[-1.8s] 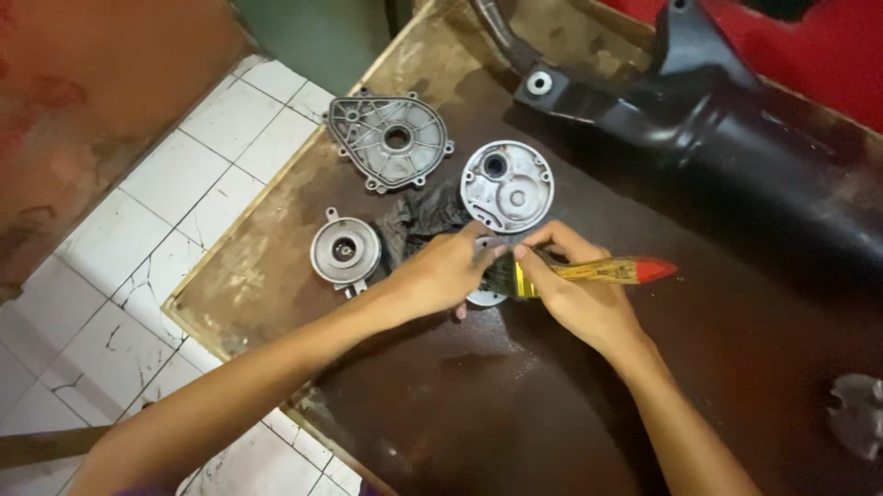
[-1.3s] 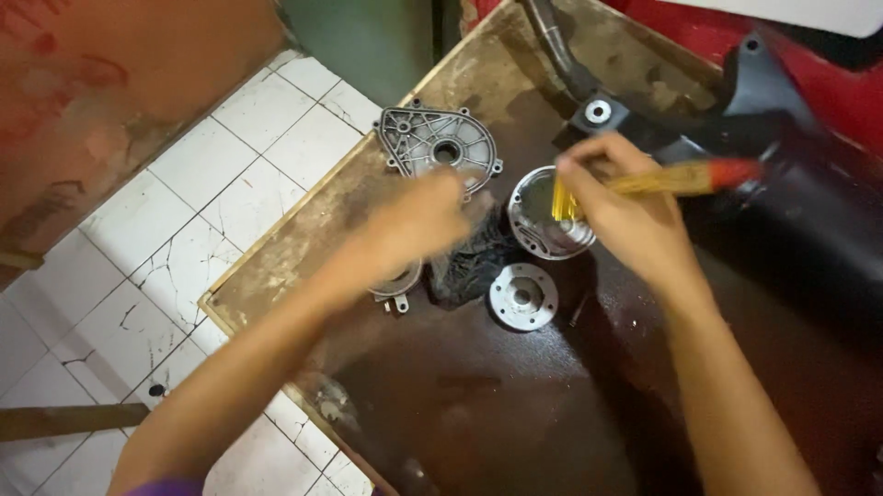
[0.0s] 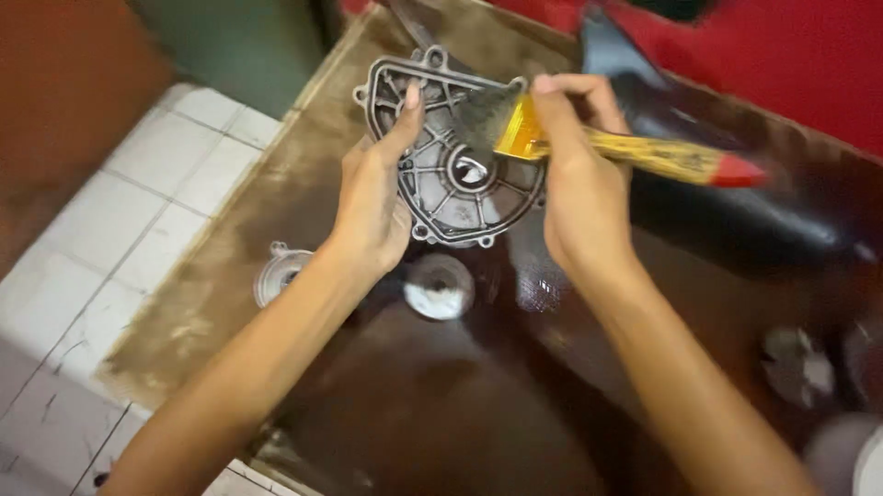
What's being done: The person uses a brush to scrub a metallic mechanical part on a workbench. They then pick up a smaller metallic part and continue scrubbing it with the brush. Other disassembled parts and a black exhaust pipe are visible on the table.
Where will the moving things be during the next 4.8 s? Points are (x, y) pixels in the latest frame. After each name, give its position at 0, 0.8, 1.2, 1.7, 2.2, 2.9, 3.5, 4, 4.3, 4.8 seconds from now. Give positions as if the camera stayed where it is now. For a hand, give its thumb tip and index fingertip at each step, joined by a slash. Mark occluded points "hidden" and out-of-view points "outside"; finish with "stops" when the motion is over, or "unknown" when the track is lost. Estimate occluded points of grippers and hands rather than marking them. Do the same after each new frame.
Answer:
yellow paintbrush with red tip: (607, 145) outside outside (746, 351) (738, 363) (723, 374) (775, 355) (753, 336) (760, 313) (751, 281)
ribbed metal gearbox cover: (458, 152) (768, 384) (710, 330) (650, 287) (653, 291) (636, 280) (635, 275) (637, 279) (642, 284) (641, 287)
left hand: (413, 105)/(430, 92) (772, 324)/(799, 321) (696, 262)/(734, 268) (631, 233)/(662, 227) (625, 231)/(667, 234) (600, 223)/(638, 223) (599, 219)/(638, 217) (605, 222)/(641, 222) (614, 223)/(651, 228) (580, 217)/(647, 228)
right hand: (548, 91)/(542, 96) outside outside (701, 287)/(701, 290) (694, 297)/(696, 301) (693, 317)/(693, 325) (719, 301)/(714, 306) (699, 286)/(700, 288) (698, 266)/(702, 266) (691, 235)/(688, 238)

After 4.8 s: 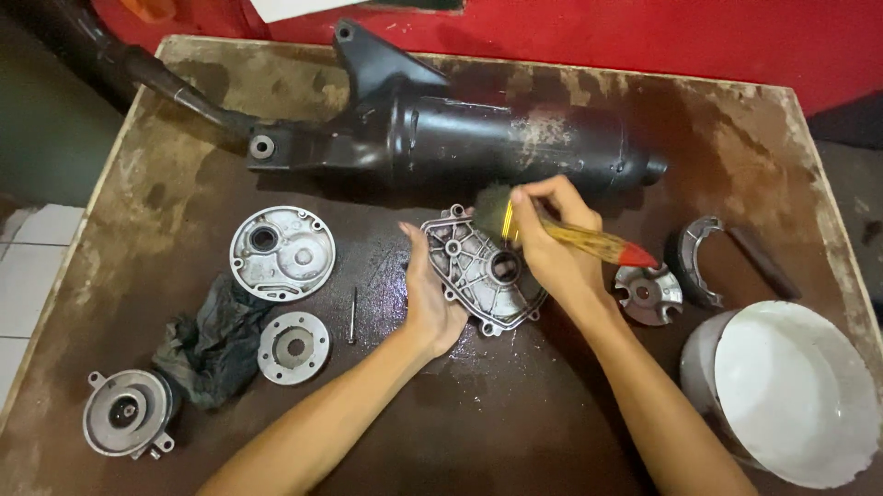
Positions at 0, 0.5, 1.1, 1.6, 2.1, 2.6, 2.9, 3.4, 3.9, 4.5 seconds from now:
yellow paintbrush with red tip: (563, 234) (539, 244) (594, 293) (603, 300) (604, 308) (596, 312) (601, 313) (602, 305) (592, 303) (554, 310)
left hand: (399, 226)/(473, 212) (401, 224)/(471, 216) (428, 222)/(474, 210) (419, 221)/(469, 212) stops
right hand: (501, 209)/(503, 212) (481, 215)/(482, 210) (555, 253)/(556, 256) (562, 263)/(564, 268) (566, 273)/(568, 276) (557, 273)/(558, 279) (556, 278)/(557, 284) (558, 271)/(560, 277) (546, 270)/(548, 273) (508, 280)/(509, 266)

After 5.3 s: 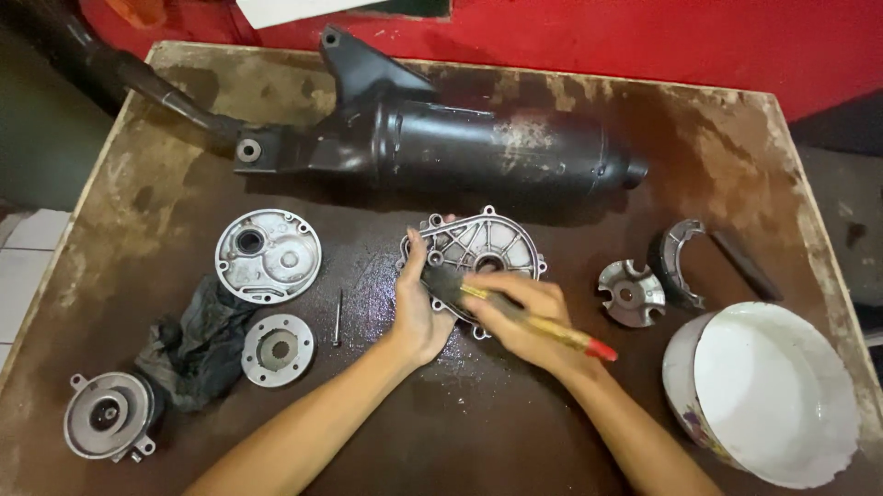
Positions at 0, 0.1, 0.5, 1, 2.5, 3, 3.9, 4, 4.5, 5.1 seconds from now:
yellow paintbrush with red tip: (521, 316) (536, 300) (546, 295) (556, 290) (551, 305) (561, 299) (556, 301) (541, 328) (554, 299) (556, 304)
left hand: (406, 231)/(457, 219) (412, 231)/(461, 219) (411, 231)/(463, 220) (414, 233)/(467, 221) (428, 241)/(470, 230) (425, 238)/(479, 233) (419, 231)/(467, 219) stops
right hand: (482, 285)/(483, 262) (483, 276)/(485, 251) (502, 265)/(508, 244) (504, 258)/(509, 242) (518, 258)/(519, 242) (515, 264)/(511, 254) (516, 266)/(511, 256) (498, 283)/(491, 277) (516, 258)/(512, 243) (516, 260)/(511, 246)

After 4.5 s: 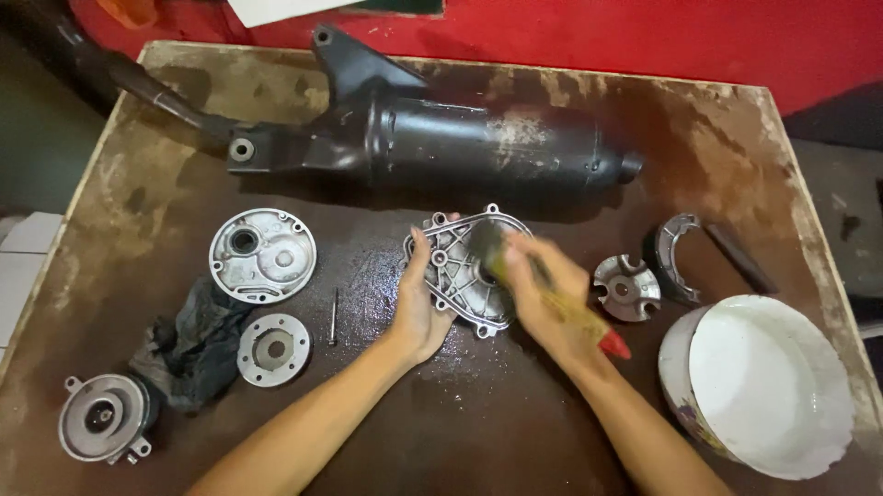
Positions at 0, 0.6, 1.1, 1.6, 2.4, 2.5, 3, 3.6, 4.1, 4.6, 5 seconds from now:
yellow paintbrush with red tip: (548, 295) (550, 300) (552, 288) (546, 315) (573, 310) (578, 301) (571, 325) (572, 320) (571, 322) (580, 295) (568, 318)
left hand: (411, 230)/(462, 219) (412, 228)/(462, 218) (410, 226)/(459, 215) (408, 227)/(457, 215) (402, 229)/(454, 217) (404, 229)/(452, 216) (396, 230)/(446, 215) stops
right hand: (509, 254)/(505, 239) (510, 256)/(504, 243) (504, 255)/(499, 243) (501, 271)/(495, 263) (531, 262)/(527, 256) (532, 259)/(524, 253) (531, 275)/(530, 279) (526, 276)/(525, 284) (530, 272)/(532, 277) (534, 262)/(535, 266) (525, 272)/(527, 277)

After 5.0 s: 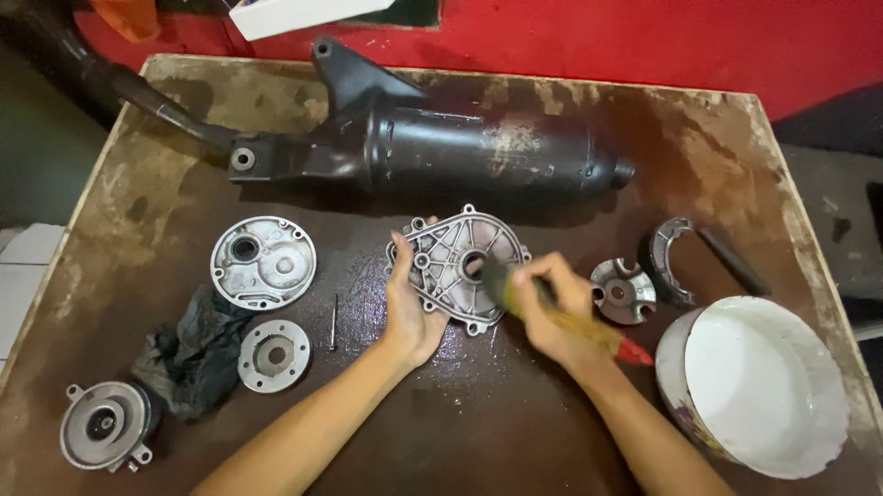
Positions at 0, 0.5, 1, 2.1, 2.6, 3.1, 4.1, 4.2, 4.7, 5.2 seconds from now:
yellow paintbrush with red tip: (566, 318) (563, 296) (533, 316) (525, 321) (534, 298) (550, 292) (566, 285) (555, 310) (574, 290) (589, 292)
ribbed metal gearbox cover: (459, 267) (461, 265) (466, 267) (492, 280) (496, 282) (492, 285) (475, 268) (469, 270) (465, 262) (461, 262)
left hand: (392, 233)/(440, 218) (393, 230)/(440, 215) (398, 231)/(448, 217) (412, 261)/(468, 235) (442, 255)/(475, 245) (430, 245)/(451, 242) (402, 236)/(455, 219) (395, 237)/(448, 219) (391, 234)/(442, 214) (384, 234)/(438, 214)
right hand: (522, 274)/(524, 278) (511, 267)/(513, 267) (484, 289)/(486, 271) (466, 294)/(473, 271) (494, 266)/(500, 252) (513, 252)/(516, 248) (528, 255)/(528, 259) (518, 268)/(522, 272) (534, 255)/(535, 262) (537, 256)/(538, 266)

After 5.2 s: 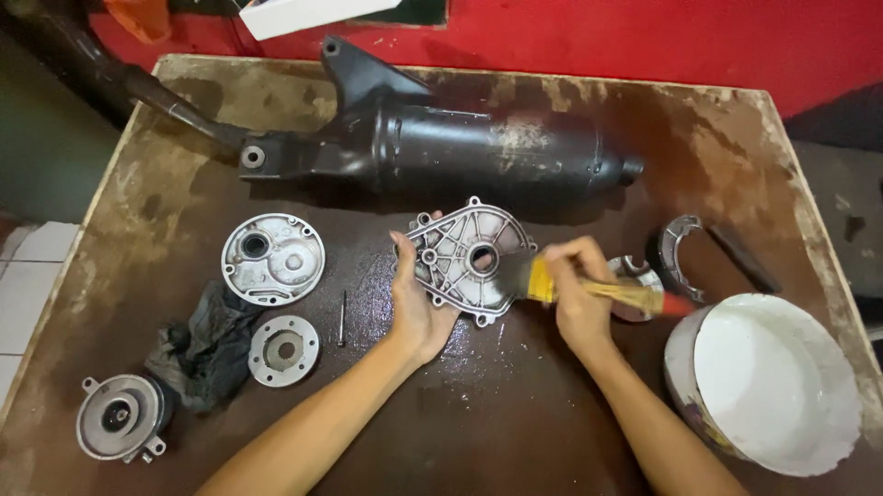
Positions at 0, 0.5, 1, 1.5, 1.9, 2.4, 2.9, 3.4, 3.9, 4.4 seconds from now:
yellow paintbrush with red tip: (596, 289) (587, 293) (586, 294) (599, 291) (584, 299) (591, 294) (581, 306) (586, 296) (579, 304) (588, 296)

